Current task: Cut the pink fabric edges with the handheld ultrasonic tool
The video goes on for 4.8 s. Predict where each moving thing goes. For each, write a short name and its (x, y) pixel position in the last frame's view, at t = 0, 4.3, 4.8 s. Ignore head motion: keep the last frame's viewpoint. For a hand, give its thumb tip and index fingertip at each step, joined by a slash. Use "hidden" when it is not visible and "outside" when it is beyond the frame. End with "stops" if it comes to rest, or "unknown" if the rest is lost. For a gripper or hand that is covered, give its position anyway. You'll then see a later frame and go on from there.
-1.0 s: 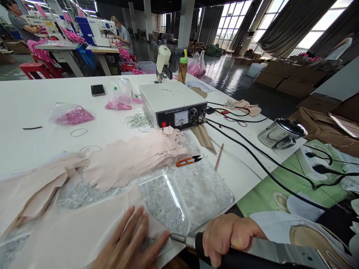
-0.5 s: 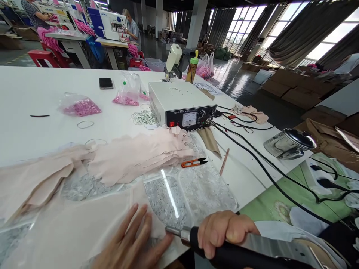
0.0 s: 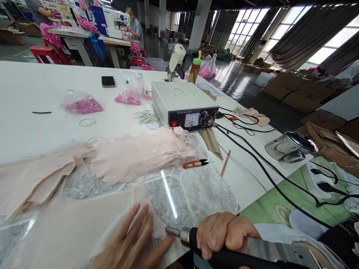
black handheld ultrasonic cutter: (252, 254) hidden (287, 235)
pale pink fabric piece: hidden (129, 154) (130, 163)
left hand: (162, 266)/(174, 236) (158, 154)/(159, 147) (153, 184)/(150, 194)

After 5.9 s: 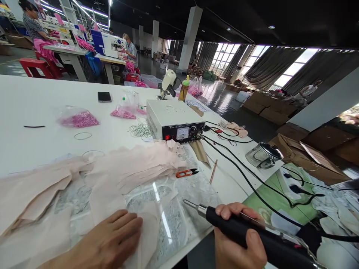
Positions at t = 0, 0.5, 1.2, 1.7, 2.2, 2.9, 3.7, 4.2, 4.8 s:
black handheld ultrasonic cutter: (255, 237) (248, 230) (264, 244) (279, 246) (273, 240) (268, 235) (264, 230) (260, 225) (244, 218)
pale pink fabric piece: (118, 213) (116, 211) (116, 210) (127, 206) (128, 198) (125, 202) (123, 203) (122, 205) (121, 211)
left hand: (135, 238)/(139, 250) (139, 241)/(147, 237) (136, 250)/(160, 219) (154, 216)/(182, 213) (155, 219)/(178, 215) (153, 218)/(177, 217) (154, 224)/(176, 219) (151, 222)/(176, 219) (156, 219)/(177, 217)
right hand: (249, 229)/(245, 214) (235, 221)/(229, 207) (247, 233)/(243, 218) (271, 242)/(260, 222) (266, 236)/(255, 218) (267, 234)/(253, 217) (257, 224)/(247, 214) (252, 219)/(243, 209) (240, 215)/(232, 207)

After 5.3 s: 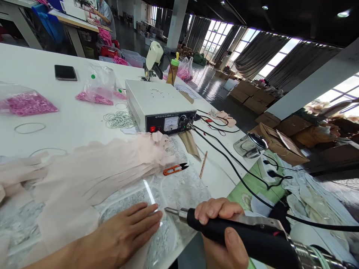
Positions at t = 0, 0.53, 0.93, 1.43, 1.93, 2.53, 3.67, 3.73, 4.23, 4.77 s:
black handheld ultrasonic cutter: (242, 235) (247, 245) (257, 246) (261, 252) (269, 256) (278, 259) (280, 254) (280, 255) (281, 261) (277, 259)
pale pink fabric piece: (87, 232) (87, 232) (88, 234) (82, 237) (81, 233) (83, 224) (96, 220) (96, 219) (99, 221) (91, 222)
left hand: (138, 234)/(165, 226) (136, 233)/(165, 227) (135, 232)/(166, 228) (114, 253)/(149, 241) (110, 265)/(138, 256) (107, 253)/(136, 243) (147, 252)/(158, 224) (149, 252)/(158, 225) (159, 257)/(162, 225) (161, 257)/(172, 225)
right hand: (233, 226)/(225, 220) (239, 240)/(228, 230) (246, 238)/(234, 224) (245, 239)/(239, 226) (252, 246)/(243, 230) (258, 250)/(244, 230) (271, 261)/(252, 237) (272, 263)/(253, 239) (272, 267)/(254, 244) outside/(255, 241)

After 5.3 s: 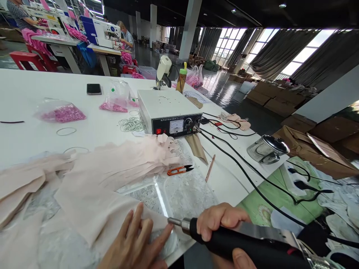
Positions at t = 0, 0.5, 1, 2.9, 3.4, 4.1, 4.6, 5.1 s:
black handheld ultrasonic cutter: (248, 243) (244, 240) (236, 234) (201, 220) (197, 218) (249, 248) (268, 239) (261, 262)
pale pink fabric piece: (102, 209) (103, 208) (102, 207) hidden hidden (94, 212) (119, 220) (120, 222)
left hand: (161, 253)/(172, 224) (155, 249)/(172, 225) (162, 257)/(171, 226) unknown
right hand: (242, 249)/(227, 226) (234, 245)/(220, 227) (224, 238)/(214, 221) (189, 217)/(184, 210) (184, 213)/(179, 206) (242, 243)/(230, 227) (246, 226)/(239, 214) (251, 250)/(242, 233)

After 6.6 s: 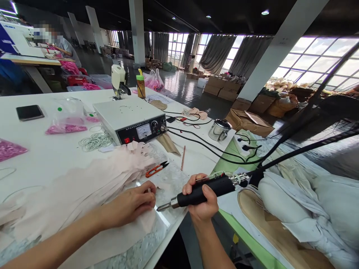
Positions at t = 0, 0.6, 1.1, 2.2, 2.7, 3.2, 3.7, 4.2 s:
black handheld ultrasonic cutter: (208, 191) (204, 188) (215, 200) (216, 211) (216, 213) (218, 216) (220, 219) (218, 221)
pale pink fabric piece: (109, 238) (115, 233) (114, 238) (97, 251) (98, 251) (96, 255) stops
left hand: (150, 202)/(149, 211) (147, 198)/(151, 204) (140, 218)/(160, 221) (146, 227)/(155, 230) stops
right hand: (203, 186)/(199, 180) (202, 184)/(196, 179) (213, 197)/(205, 190) (214, 209)/(205, 199) (214, 212)/(205, 200) (215, 213)/(206, 204) (216, 216)/(206, 206) (213, 217)/(203, 209)

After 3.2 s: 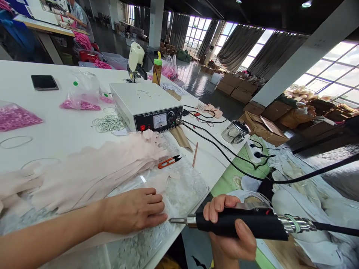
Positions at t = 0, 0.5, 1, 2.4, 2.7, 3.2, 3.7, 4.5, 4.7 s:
black handheld ultrasonic cutter: (244, 223) (248, 228) (247, 230) (261, 244) (253, 239) (253, 239) (251, 234) (243, 222) (241, 221)
pale pink fabric piece: (109, 236) (111, 237) (110, 236) (119, 232) (121, 228) (118, 232) (119, 228) (121, 226) (124, 220)
left hand: (159, 218)/(166, 220) (158, 218)/(165, 220) (157, 216)/(166, 220) (155, 216)/(168, 222) (156, 216)/(169, 218) (155, 216)/(168, 215) (149, 215)/(168, 215) (152, 216)/(168, 215) (148, 216)/(167, 215)
right hand: (240, 220)/(229, 209) (243, 224)/(231, 211) (241, 225)/(229, 214) (246, 238)/(233, 223) (237, 233)/(226, 219) (240, 237)/(229, 220) (235, 230)/(226, 216) (230, 218)/(221, 207) (223, 218)/(219, 208)

